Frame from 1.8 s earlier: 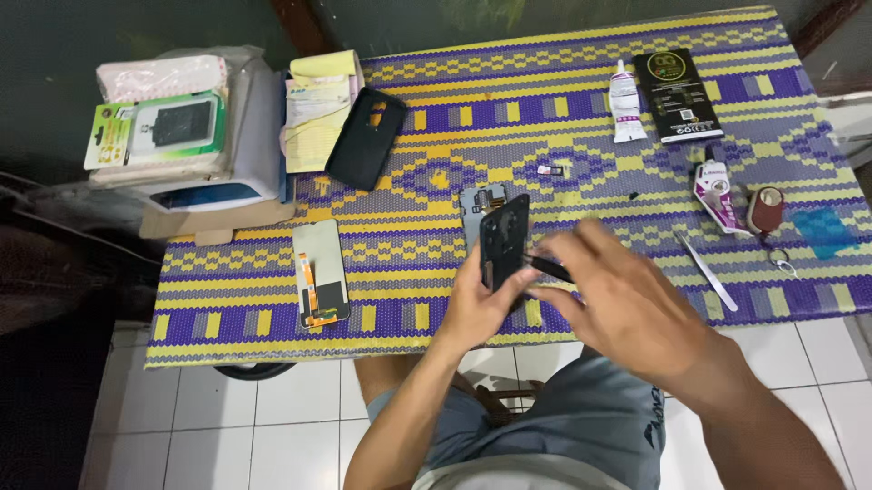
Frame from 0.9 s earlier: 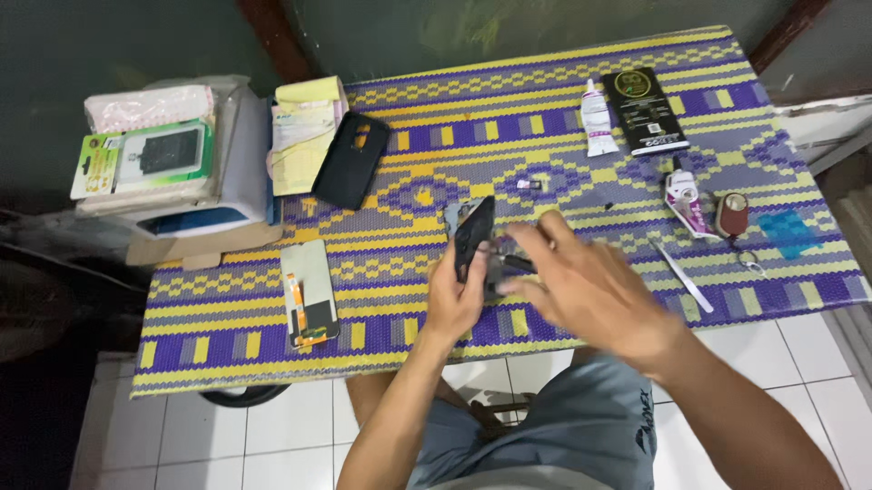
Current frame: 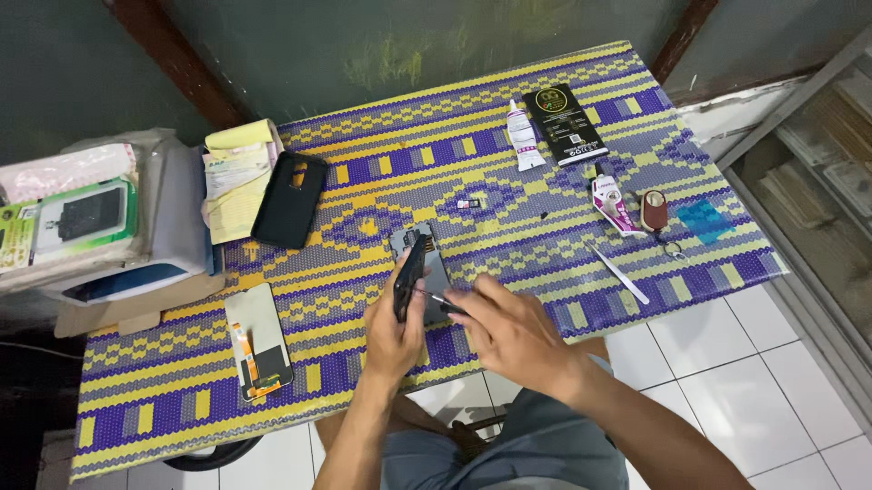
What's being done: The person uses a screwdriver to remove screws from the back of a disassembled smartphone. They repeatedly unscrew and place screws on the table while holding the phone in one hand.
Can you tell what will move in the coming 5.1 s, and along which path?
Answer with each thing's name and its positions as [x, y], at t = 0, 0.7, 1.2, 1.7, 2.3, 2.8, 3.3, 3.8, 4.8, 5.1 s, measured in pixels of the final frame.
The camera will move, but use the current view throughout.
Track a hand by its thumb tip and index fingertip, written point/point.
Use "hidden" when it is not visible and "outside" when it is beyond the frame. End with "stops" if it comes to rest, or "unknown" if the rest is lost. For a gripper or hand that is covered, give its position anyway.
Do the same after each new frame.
black smartphone with exposed back: [409, 278] [416, 276] [425, 282] [392, 295] [408, 302] [419, 314] [424, 324] [423, 323] [427, 315] [424, 312]
black precision screwdriver: [456, 310] [459, 304] [474, 311] [561, 242] [532, 252] [497, 281] [464, 291] [467, 290] [452, 273] [441, 270]
left hand: [416, 295]/[409, 255] [422, 299]/[418, 260] [430, 300]/[431, 259] [390, 279]/[394, 269] [415, 290]/[409, 273] [437, 305]/[404, 253] [421, 296]/[419, 267] [416, 292]/[418, 265] [443, 291]/[420, 252] [436, 288]/[417, 250]
right hand: [462, 319]/[449, 311] [460, 314]/[445, 302] [468, 323]/[450, 318] [551, 254]/[551, 233] [521, 257]/[523, 248] [483, 297]/[487, 276] [459, 306]/[459, 287] [459, 305]/[460, 286] [469, 293]/[452, 275] [475, 281]/[457, 279]

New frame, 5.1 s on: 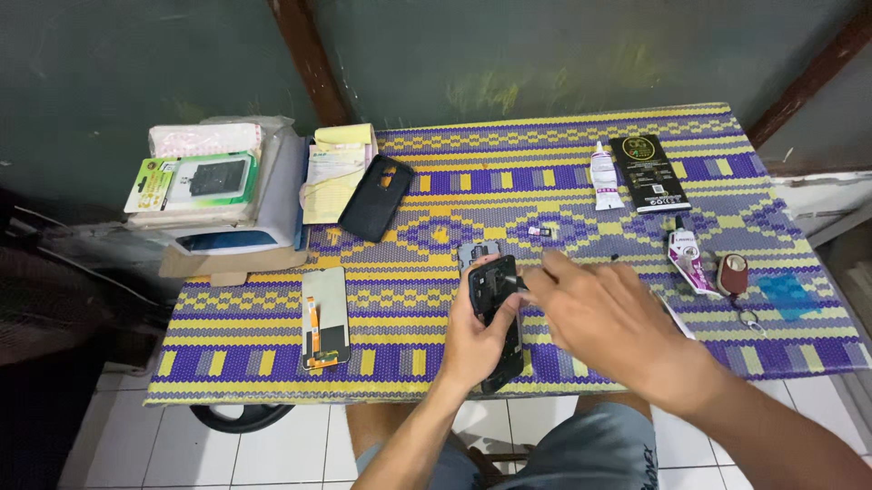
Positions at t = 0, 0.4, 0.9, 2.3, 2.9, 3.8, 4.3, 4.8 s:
black smartphone with exposed back: [497, 321] [499, 325] [499, 328] [506, 340] [510, 341] [471, 341] [470, 341] [480, 342]
black precision screwdriver: [525, 284] [528, 289] [525, 288] [533, 282] [534, 284] [635, 267] [601, 295] [598, 294]
left hand: [513, 301]/[501, 263] [515, 305]/[508, 264] [510, 306]/[507, 267] [523, 320]/[528, 296] [525, 319]/[527, 289] [479, 317]/[477, 304] [479, 319]/[477, 300] [492, 322]/[486, 286]
right hand: [557, 301]/[538, 296] [558, 302]/[543, 305] [556, 305]/[542, 304] [562, 309]/[535, 289] [543, 317]/[535, 290] [616, 278]/[624, 262] [591, 307]/[595, 294] [589, 304]/[592, 292]

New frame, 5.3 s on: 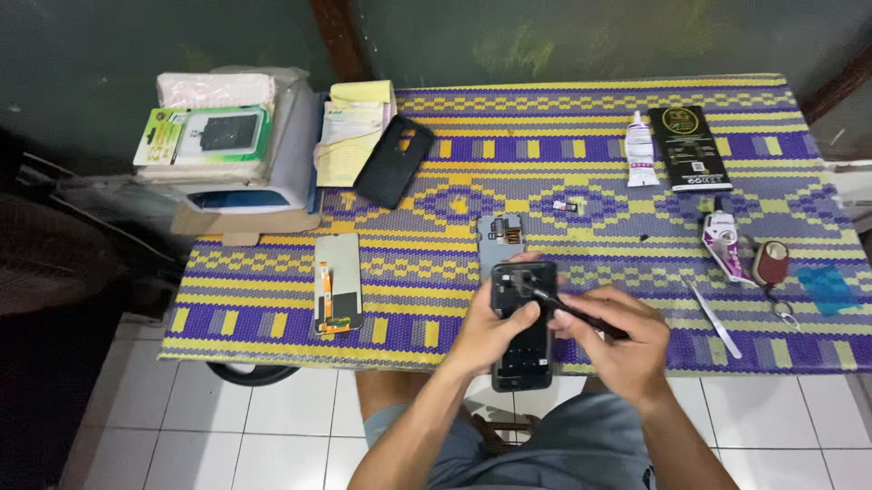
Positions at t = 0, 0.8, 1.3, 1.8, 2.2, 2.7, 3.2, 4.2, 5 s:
black smartphone with exposed back: [523, 327] [528, 326] [530, 320] [521, 319] [520, 314] stops
black precision screwdriver: [576, 313] [577, 309] [581, 308] [565, 270] [562, 273] [558, 272] [558, 270] [557, 266] [564, 263]
left hand: [552, 315]/[537, 262] [533, 289]/[544, 266] [542, 296]/[545, 261] [542, 301]/[522, 236] [545, 298]/[529, 237] [537, 294]/[530, 230] [529, 293]/[523, 229] [538, 293]/[531, 225] [540, 296]/[536, 229]
right hand: [558, 320]/[562, 304] [556, 307]/[557, 298] [572, 311]/[557, 292] [560, 288]/[574, 296] [585, 290]/[573, 275] [574, 285]/[556, 267] [567, 285]/[546, 267] [565, 278]/[550, 261] [580, 275]/[557, 269]

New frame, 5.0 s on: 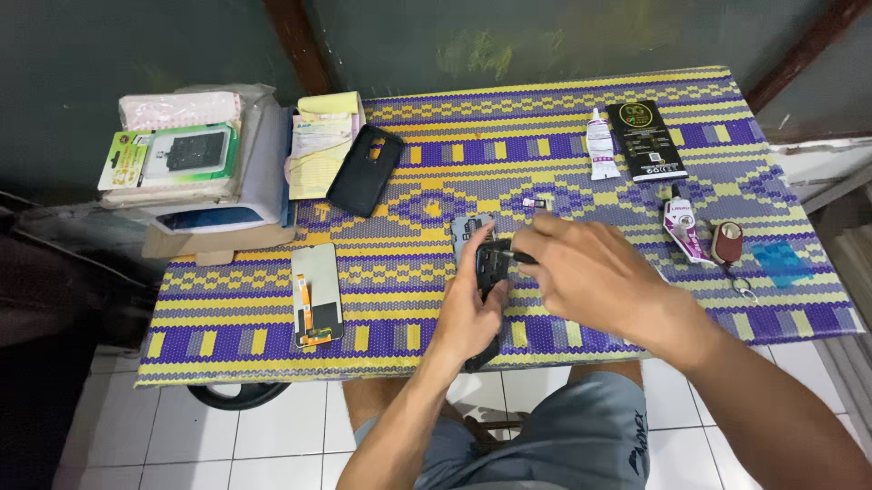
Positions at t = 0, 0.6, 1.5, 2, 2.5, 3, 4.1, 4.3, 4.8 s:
black smartphone with exposed back: [488, 304] [479, 306] [475, 308] [478, 318] [474, 320] [477, 323] [482, 321] [483, 320] [472, 303]
black precision screwdriver: [525, 257] [588, 242] [604, 269] [601, 293] [580, 296] [576, 295] [553, 281] [530, 270] [520, 251]
left hand: [508, 291]/[498, 227] [493, 292]/[456, 227] [490, 294]/[480, 245] [489, 314]/[492, 247] [480, 337]/[498, 253] [485, 339]/[500, 250] [507, 333]/[501, 253] [508, 329]/[500, 261] [505, 300]/[505, 269]
right hand: [539, 267]/[520, 263] [581, 250]/[560, 224] [596, 281]/[599, 269] [590, 301]/[590, 289] [567, 298]/[564, 291] [560, 296]/[555, 286] [549, 291]/[539, 285] [542, 275]/[549, 275] [533, 257]/[533, 262]

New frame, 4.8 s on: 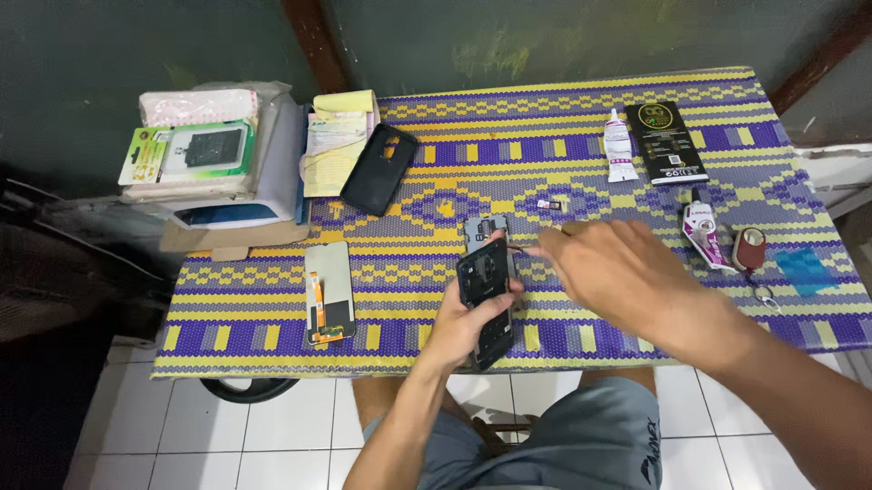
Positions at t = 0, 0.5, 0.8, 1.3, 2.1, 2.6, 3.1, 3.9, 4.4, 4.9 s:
black smartphone with exposed back: [486, 304] [484, 298] [488, 305] [491, 310] [493, 310] [492, 312] [499, 327] [486, 316] [471, 309] [470, 307]
black precision screwdriver: [537, 252] [541, 258] [544, 257] [550, 261] [552, 260] [551, 260] [558, 253] [629, 207] [615, 270] [608, 283]
left hand: [520, 302]/[521, 270] [505, 290]/[495, 236] [510, 294]/[501, 241] [522, 298]/[523, 274] [515, 294]/[518, 276] [521, 300]/[521, 280] [520, 316]/[509, 255] [504, 301]/[489, 241] [483, 295]/[467, 243] [483, 293]/[469, 242]
right hand: [550, 259]/[550, 263] [553, 266]/[552, 265] [569, 268]/[555, 271] [570, 267]/[561, 275] [575, 267]/[558, 266] [566, 274]/[556, 270] [517, 269]/[521, 262] [605, 222]/[605, 201] [592, 271]/[595, 265] [592, 286]/[592, 281]

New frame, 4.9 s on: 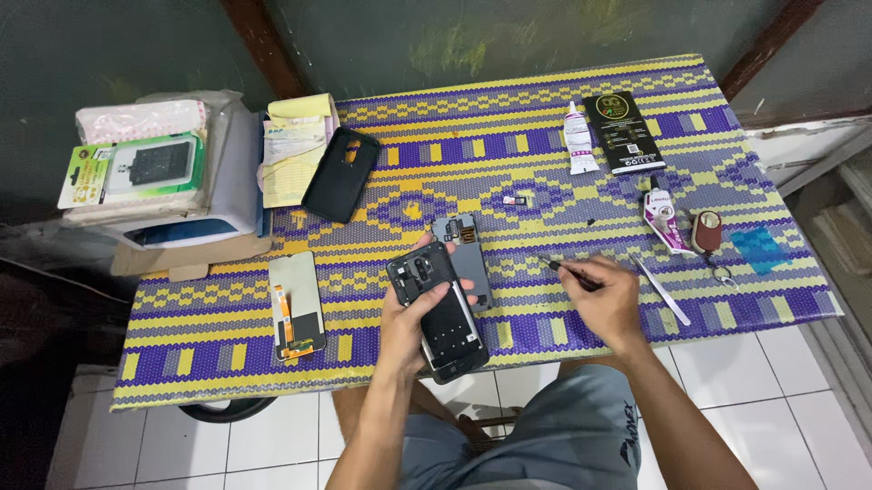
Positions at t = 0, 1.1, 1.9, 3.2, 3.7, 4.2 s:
black smartphone with exposed back: [437, 312] [477, 320] [474, 320] [474, 316] [470, 313] [467, 307]
black precision screwdriver: [575, 275] [531, 295] [524, 296] [525, 295] [527, 294] [533, 286]
left hand: [448, 297]/[432, 246] [497, 312]/[480, 250] [494, 307]/[479, 248] [492, 301]/[475, 244] [493, 300]/[474, 243] [489, 294]/[468, 241]
right hand: [560, 280]/[559, 274] [529, 301]/[524, 292] [526, 303]/[521, 295] [524, 305]/[521, 297] [523, 304]/[522, 293] [522, 291]/[515, 282]

